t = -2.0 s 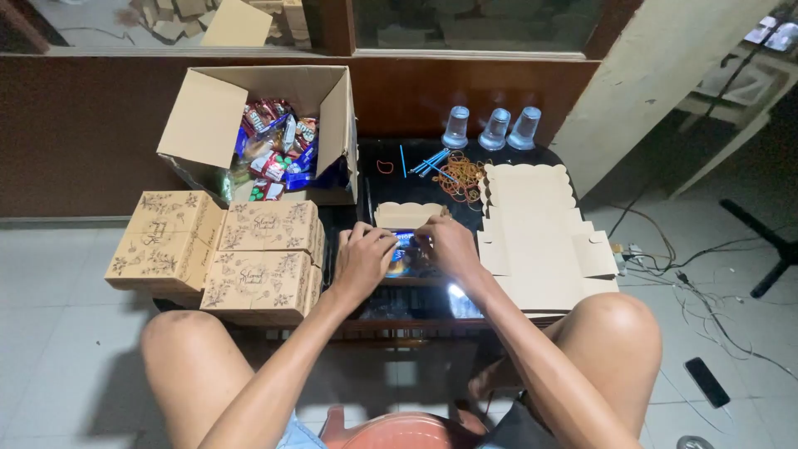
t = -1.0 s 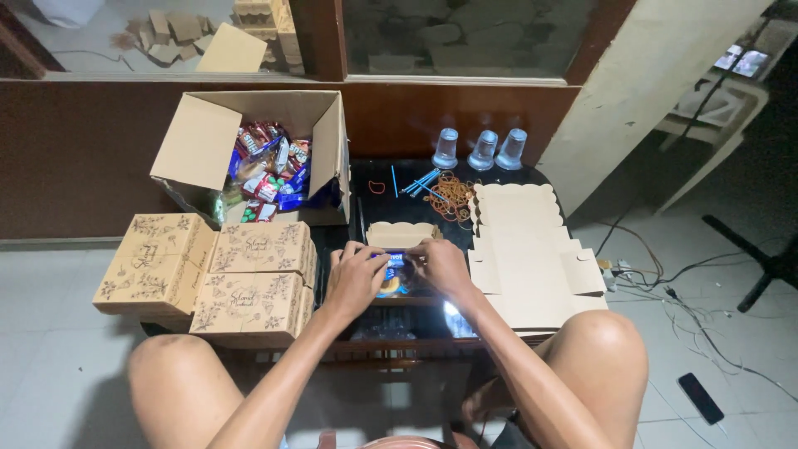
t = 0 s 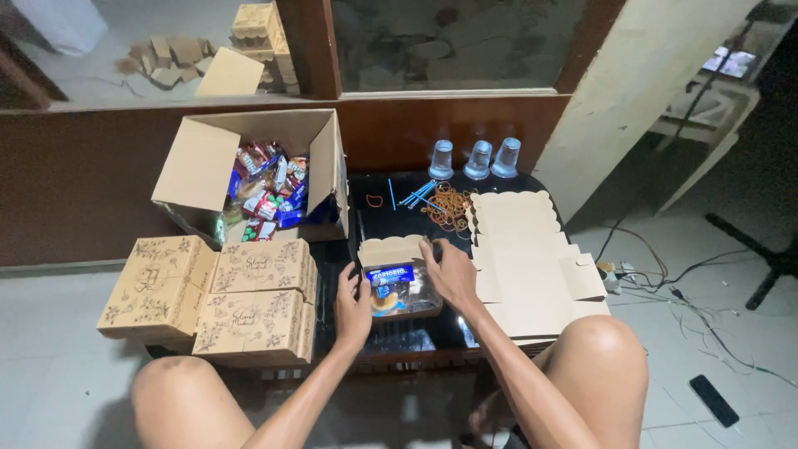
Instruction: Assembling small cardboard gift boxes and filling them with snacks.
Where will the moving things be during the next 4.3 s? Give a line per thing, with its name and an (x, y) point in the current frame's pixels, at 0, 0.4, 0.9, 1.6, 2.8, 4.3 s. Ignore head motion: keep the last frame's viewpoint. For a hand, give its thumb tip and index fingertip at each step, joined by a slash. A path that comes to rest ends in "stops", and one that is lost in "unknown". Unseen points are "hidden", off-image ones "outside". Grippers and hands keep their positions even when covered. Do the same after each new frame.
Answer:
short blue straw: (430, 205) (430, 205) (430, 205) (430, 205) (453, 148) hidden
left hand: (367, 284)/(354, 265) (379, 291)/(358, 268) (383, 290)/(362, 268) (367, 263)/(364, 249) (379, 282)/(361, 268) (380, 282)/(361, 267)
right hand: (422, 244)/(431, 249) (445, 239)/(451, 226) (435, 234)/(444, 236) (410, 236)/(430, 247) (450, 154)/(451, 151) (432, 266)/(434, 266)

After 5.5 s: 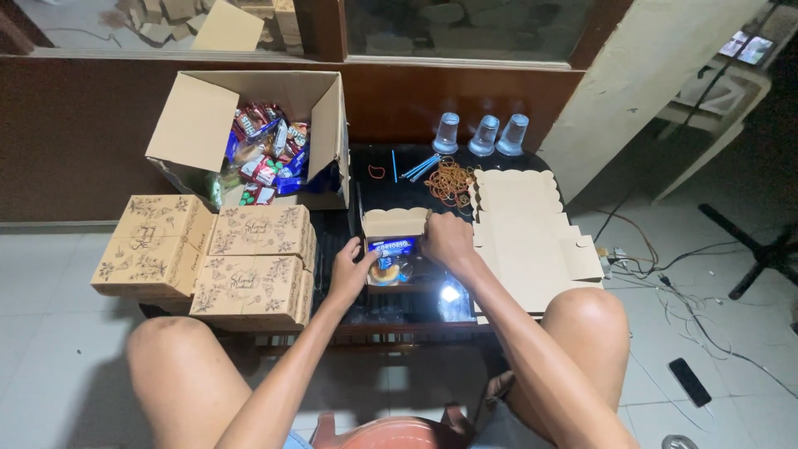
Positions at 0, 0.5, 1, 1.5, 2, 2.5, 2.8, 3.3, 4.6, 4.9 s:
small floral-printed cardboard gift box: (399, 252) (399, 251) (400, 252) (401, 253) (402, 254) (402, 250) (403, 254) (400, 268) (402, 258) (404, 263)
left hand: (379, 254)/(361, 240) (382, 253)/(362, 239) (383, 254)/(364, 239) (376, 254)/(364, 237) (381, 253)/(371, 240) (382, 249)/(384, 241) (362, 235)/(361, 224) (367, 246)/(366, 241) (362, 245)/(358, 232) (352, 241)/(361, 241)
right hand: (425, 241)/(431, 236) (423, 238)/(432, 228) (429, 240)/(431, 233) (401, 244)/(395, 237) (408, 241)/(410, 229) (414, 233)/(442, 218) (411, 207)/(441, 204) (428, 251)/(438, 244) (442, 243)/(437, 234) (453, 250)/(436, 235)

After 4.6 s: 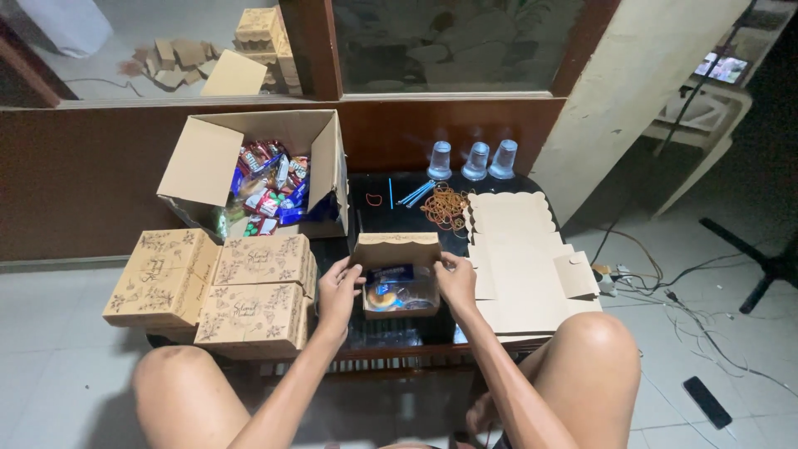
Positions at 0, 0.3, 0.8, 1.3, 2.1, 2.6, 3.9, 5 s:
small floral-printed cardboard gift box: (399, 279) (401, 284) (396, 285) (397, 287) (397, 286) (397, 284) (390, 282) (399, 299)
left hand: (359, 268)/(356, 255) (349, 264)/(358, 264) (371, 273)/(355, 275) (371, 286)/(356, 291) (372, 282)/(363, 294) (371, 288)/(360, 295) (384, 285)/(357, 266) (401, 290)/(385, 286)
right hand: (438, 264)/(432, 254) (448, 270)/(431, 255) (419, 278)/(432, 265) (422, 291)/(436, 295) (421, 286)/(433, 294) (423, 291)/(433, 295) (407, 288)/(420, 276) (414, 278)/(422, 284)

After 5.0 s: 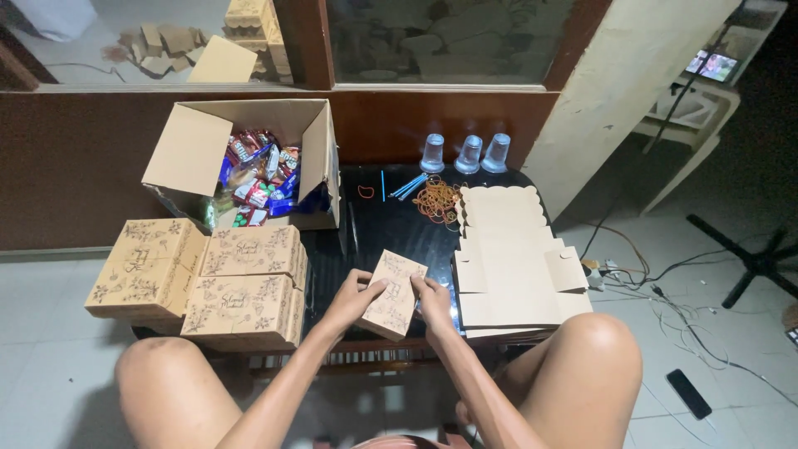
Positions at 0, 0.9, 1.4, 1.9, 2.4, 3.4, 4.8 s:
small floral-printed cardboard gift box: (391, 293) (388, 291) (390, 294) (382, 285) (375, 278) (370, 290) (348, 308)
red rubber band: hidden hidden hidden hidden hidden (437, 185) (374, 245)
left hand: (393, 284)/(377, 280) (381, 273)/(369, 251) (384, 278)/(374, 257) (378, 265)/(369, 250) (366, 258)/(359, 242) (354, 265)/(356, 261) (340, 271)/(343, 242)
right hand: (407, 272)/(415, 279) (400, 262)/(405, 272) (401, 266)/(409, 278) (429, 247)/(418, 262) (425, 244)/(429, 231) (438, 186)/(440, 188) (366, 250)/(363, 254)

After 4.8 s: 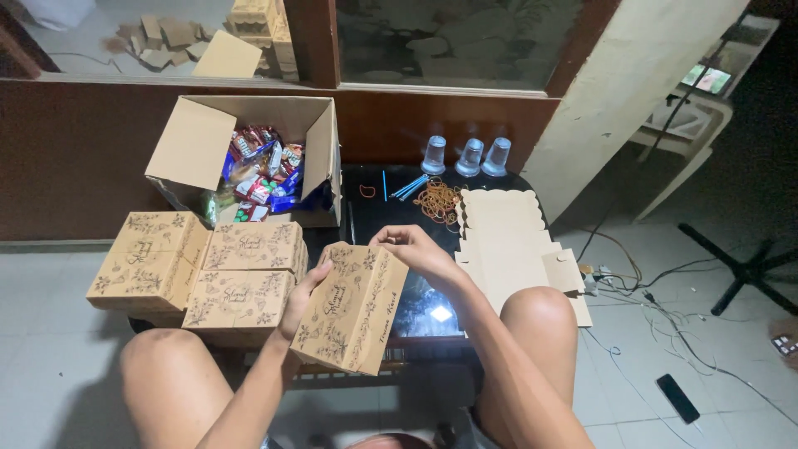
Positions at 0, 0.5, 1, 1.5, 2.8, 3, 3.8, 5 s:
small floral-printed cardboard gift box: (350, 307) (346, 307) (344, 310) (350, 327) (373, 345) (366, 331) (352, 295) (382, 239)
red rubber band: (378, 246) (376, 249) hidden hidden (381, 288) (386, 284) (356, 292) (382, 234)
left hand: (344, 270)/(347, 242) (333, 274)/(338, 242) (337, 270)/(349, 245) (346, 288)/(360, 268) (376, 294)/(393, 312) (374, 290)/(390, 294) (347, 260)/(335, 245) (364, 271)/(349, 234)
right hand: (370, 250)/(366, 254) (365, 250)/(369, 259) (357, 256)/(375, 278) (355, 264)/(376, 288) (363, 268)/(383, 286) (368, 269)/(396, 280) (368, 293)/(390, 286) (377, 240)/(395, 237)

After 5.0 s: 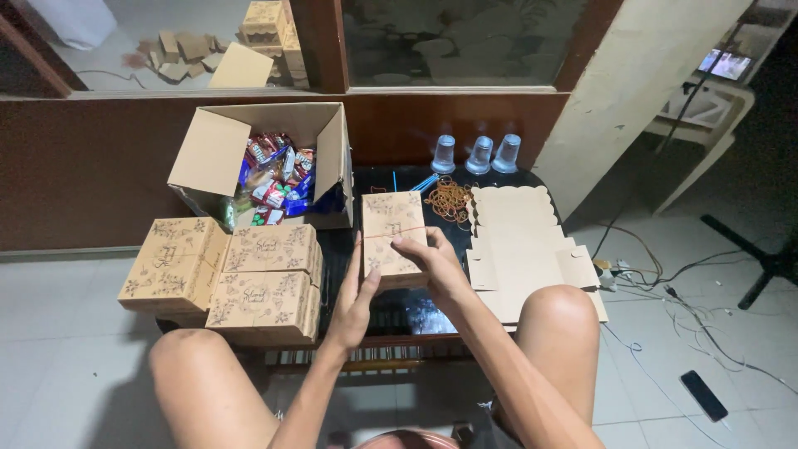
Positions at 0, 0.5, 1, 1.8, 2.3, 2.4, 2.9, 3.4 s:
small floral-printed cardboard gift box: (394, 238) (394, 240) (385, 253) (379, 258) (372, 253) (373, 254) (380, 259) (381, 260)
red rubber band: (394, 233) (395, 232) (382, 252) (386, 252) (376, 250) (377, 251) (388, 256) (389, 258)
left hand: (377, 269)/(362, 234) (372, 268)/(355, 244) (375, 275)/(358, 242) (349, 271)/(341, 244) (342, 260)/(326, 241) (350, 263)/(326, 242) (367, 270)/(336, 243) (366, 269)/(337, 246)
right hand: (389, 239)/(407, 235) (389, 243)/(423, 233) (372, 247)/(410, 232) (412, 231)/(426, 224) (401, 250)/(413, 238) (399, 246)/(409, 242) (399, 225)/(404, 246) (399, 229)/(405, 247)

